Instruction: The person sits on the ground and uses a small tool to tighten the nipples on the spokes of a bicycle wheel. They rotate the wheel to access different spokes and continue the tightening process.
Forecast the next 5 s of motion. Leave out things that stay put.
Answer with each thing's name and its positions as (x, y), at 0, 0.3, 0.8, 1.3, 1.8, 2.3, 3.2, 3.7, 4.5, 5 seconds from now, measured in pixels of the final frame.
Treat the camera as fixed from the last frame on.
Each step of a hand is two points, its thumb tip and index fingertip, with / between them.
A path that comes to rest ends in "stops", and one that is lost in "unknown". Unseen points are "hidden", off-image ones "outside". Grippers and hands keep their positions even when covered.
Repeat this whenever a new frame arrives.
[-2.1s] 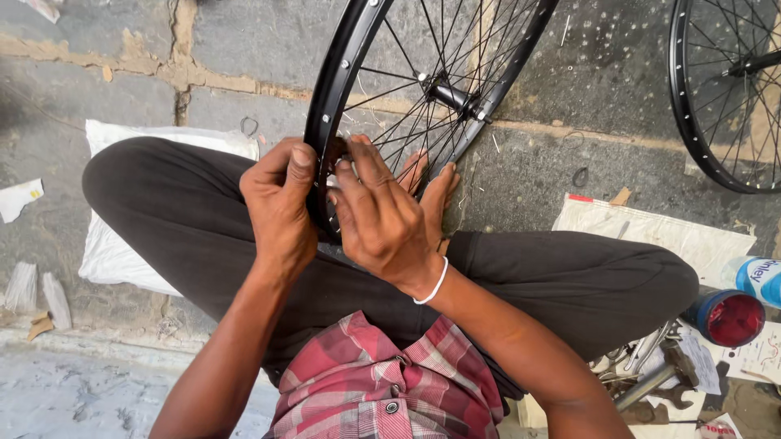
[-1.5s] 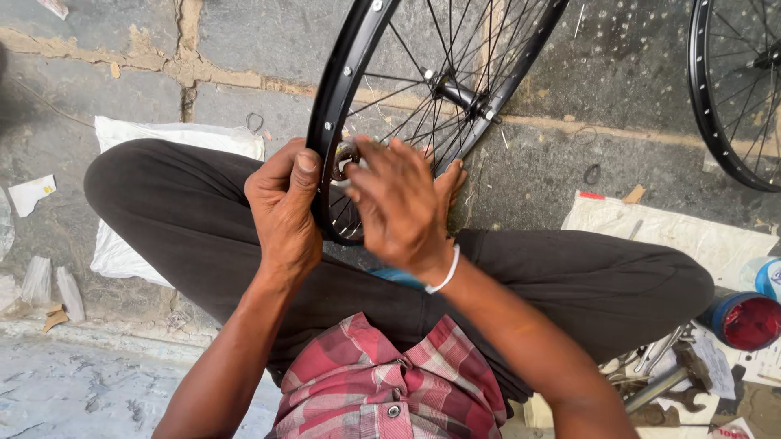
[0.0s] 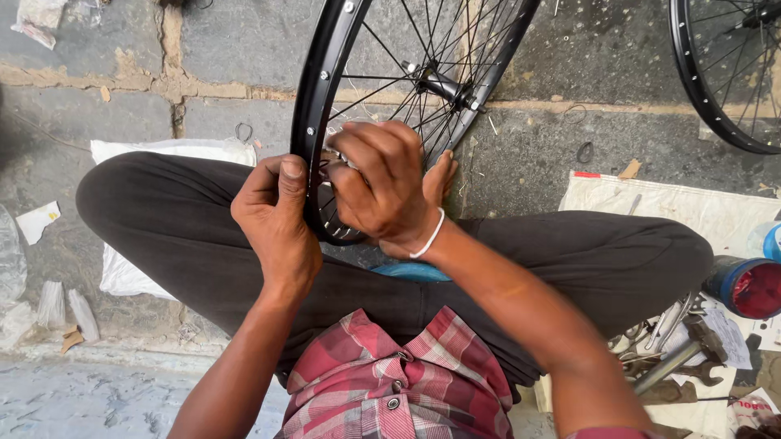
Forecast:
black spoked bicycle wheel: (437, 83) (442, 80) (439, 93) (434, 88) (442, 92) (439, 95) (439, 106) (435, 90) (415, 90) (416, 92)
small round metal spoke wrench: (330, 159) (332, 162) (334, 167) (330, 118) (299, 137) (309, 133) (336, 145) (352, 126) (321, 150) (349, 142)
left hand: (293, 162)/(310, 174) (297, 168)/(319, 170) (288, 154)/(301, 160) (264, 119)/(277, 126) (263, 126)/(274, 126) (269, 127)/(278, 127) (308, 136)/(318, 125) (319, 120)/(328, 112) (292, 133)/(304, 145) (309, 135)/(321, 121)
right hand: (343, 171)/(340, 159) (340, 190)/(345, 147) (341, 178)/(344, 158) (327, 147)/(320, 104) (299, 153)/(292, 96) (316, 145)/(315, 114) (328, 156)/(343, 142) (343, 124)/(355, 103) (342, 164)/(334, 135) (343, 145)/(350, 116)

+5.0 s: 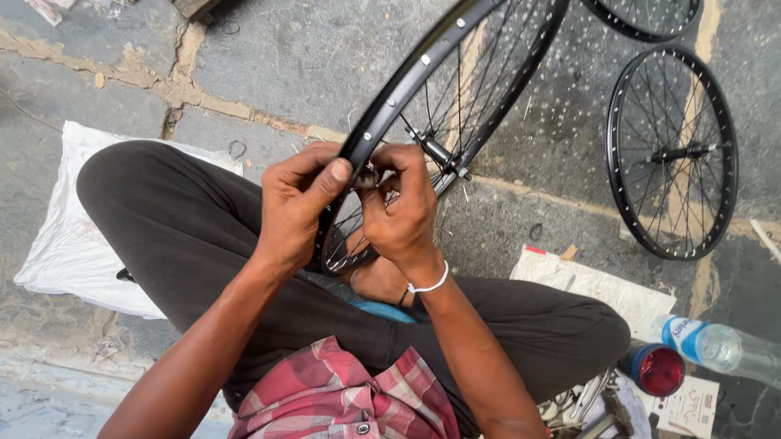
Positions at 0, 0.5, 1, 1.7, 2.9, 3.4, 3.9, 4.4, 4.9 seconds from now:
black spoked bicycle wheel: (436, 150) (426, 151) (433, 161) (437, 160) (440, 151) (447, 156) (449, 164) (448, 162) (446, 174)
small round metal spoke wrench: (367, 177) (362, 178) (361, 187) (368, 185) (386, 169) (345, 186) (352, 187) stops
left hand: (344, 165)/(350, 155) (345, 166)/(352, 162) (345, 168)/(358, 174) (350, 174)/(363, 176) (359, 139)/(340, 175) (317, 174)/(316, 180) (332, 182)/(337, 173) (334, 167)/(338, 168) (337, 176)/(344, 191)
right hand: (361, 179)/(374, 157) (355, 188)/(368, 174) (353, 200)/(362, 188) (364, 198)/(378, 178) (381, 191)/(391, 175) (354, 197)/(354, 172) (349, 187)/(367, 177) (347, 197)/(364, 191) (352, 208)/(365, 192)

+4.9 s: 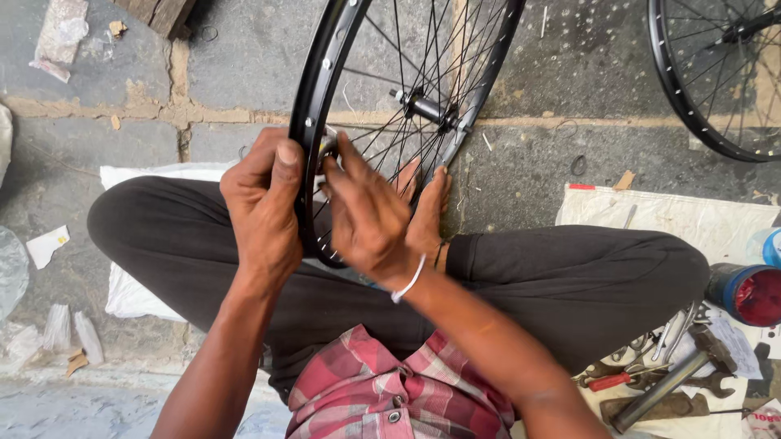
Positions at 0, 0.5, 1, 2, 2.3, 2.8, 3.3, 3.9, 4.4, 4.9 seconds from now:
black spoked bicycle wheel: (427, 109) (430, 86) (429, 88) (419, 85) (419, 86) (426, 93) (429, 83) (413, 94) (415, 86) (411, 93)
small round metal spoke wrench: (326, 152) (329, 141) (323, 149) (318, 171) (309, 168) (312, 165) (316, 163) (321, 165) (330, 165) (333, 173)
left hand: (294, 143)/(316, 157) (296, 134)/(308, 145) (293, 140)/(305, 148) (278, 164)/(288, 176) (260, 156)/(281, 174) (270, 155)/(282, 169) (278, 156)/(294, 158) (288, 170)/(305, 160) (302, 149)/(310, 144) (304, 155)/(322, 156)
right hand: (328, 174)/(332, 154) (326, 173)/(325, 149) (325, 165)/(327, 126) (329, 193)/(315, 154) (306, 187)/(304, 132) (325, 189)/(315, 158) (318, 180)/(316, 129) (322, 184)/(332, 149) (325, 167)/(333, 150) (328, 186)/(337, 153)

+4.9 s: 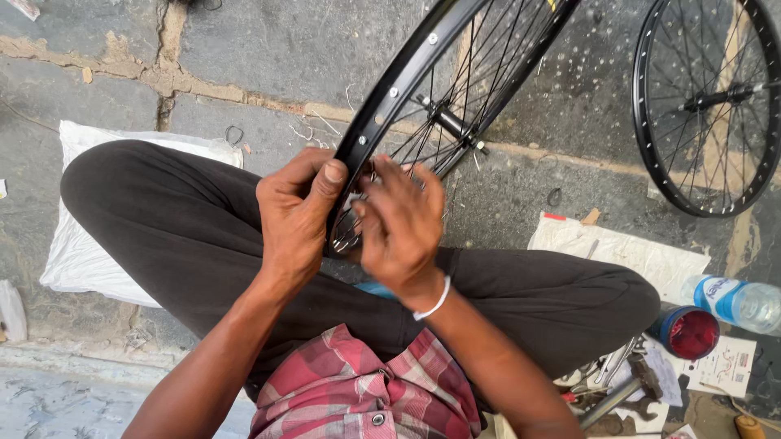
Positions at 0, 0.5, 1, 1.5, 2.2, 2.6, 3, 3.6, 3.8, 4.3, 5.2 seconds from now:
black spoked bicycle wheel: (449, 122) (470, 129) (459, 129) (457, 127) (455, 133) (455, 132) (453, 129) (452, 117) (449, 107) (448, 127) (454, 120)
small round metal spoke wrench: (364, 183) (369, 191) (342, 147) (337, 139) (348, 137) (364, 137) (371, 136) (374, 121) (365, 129) (367, 162) (361, 150)
left hand: (339, 162)/(350, 164) (346, 159)/(351, 170) (319, 125)/(318, 140) (313, 121)/(313, 124) (325, 126)/(323, 121) (339, 127)/(344, 123) (343, 130)/(346, 120) (348, 110)/(352, 116) (349, 104)/(354, 112) (335, 136)/(328, 152) (343, 127)/(350, 143)
right hand: (355, 194)/(372, 165) (361, 197)/(378, 179) (355, 173)/(346, 118) (340, 156)/(345, 124) (344, 150)/(350, 128) (359, 145)/(372, 119) (359, 143)/(379, 124) (360, 122)/(378, 104) (357, 148)/(376, 120) (374, 167)/(376, 132) (361, 150)/(377, 142)

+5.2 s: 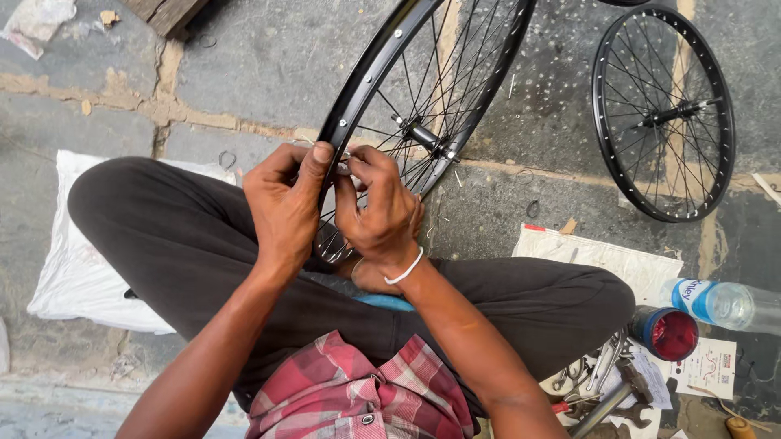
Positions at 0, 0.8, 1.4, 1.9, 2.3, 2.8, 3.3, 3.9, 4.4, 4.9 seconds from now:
black spoked bicycle wheel: (422, 137) (405, 149) (433, 140) (432, 136) (408, 153) (425, 132) (420, 138) (424, 139) (417, 144) (423, 136)
small round metal spoke wrench: (343, 166) (360, 164) (343, 184) (355, 178) (356, 179) (356, 180) (333, 186) (346, 188) (341, 189) (337, 174)
left hand: (326, 146)/(332, 161) (327, 126)/(317, 161) (322, 177)/(320, 181) (321, 168)/(335, 170) (327, 143)/(317, 168) (331, 175)/(323, 196) (305, 179)/(311, 197) (320, 176)/(331, 178) (323, 173)/(327, 182) (316, 171)/(316, 184)
right hand: (343, 166)/(357, 157) (363, 173)/(368, 161) (339, 201)/(340, 165) (357, 192)/(365, 164) (344, 205)/(343, 189) (370, 175)/(370, 154) (335, 215)/(330, 169) (343, 200)/(353, 189) (347, 191)/(358, 182) (338, 192)/(345, 167)

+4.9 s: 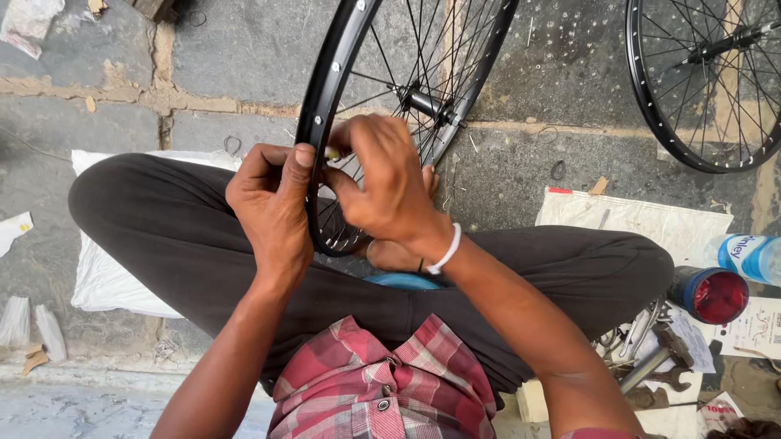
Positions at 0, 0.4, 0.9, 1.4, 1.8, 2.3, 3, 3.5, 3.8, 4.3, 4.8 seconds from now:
black spoked bicycle wheel: (422, 104) (433, 96) (429, 105) (428, 119) (438, 109) (433, 110) (401, 109) (418, 116) (417, 114) (404, 108) (411, 114)
small round metal spoke wrench: (331, 154) (336, 154) (337, 157) (316, 134) (320, 134) (326, 137) (380, 121) (346, 153) (344, 156) (345, 133) (332, 159)
left hand: (304, 153)/(308, 167) (306, 154)/(318, 158) (289, 148)/(302, 162) (280, 126)/(283, 127) (291, 124)/(299, 137) (300, 111)/(314, 119) (321, 97)/(312, 154) (316, 146)/(322, 148) (320, 149)/(326, 144) (312, 82)/(307, 116) (303, 149)/(306, 149)
right hand: (334, 173)/(338, 145) (334, 180)/(346, 136) (340, 169)/(348, 143) (328, 167)/(319, 107) (319, 153)/(311, 110) (324, 145)/(343, 136) (369, 140)/(388, 113) (338, 175)/(331, 136) (338, 167)/(345, 133) (346, 148)/(359, 129) (327, 179)/(320, 141)

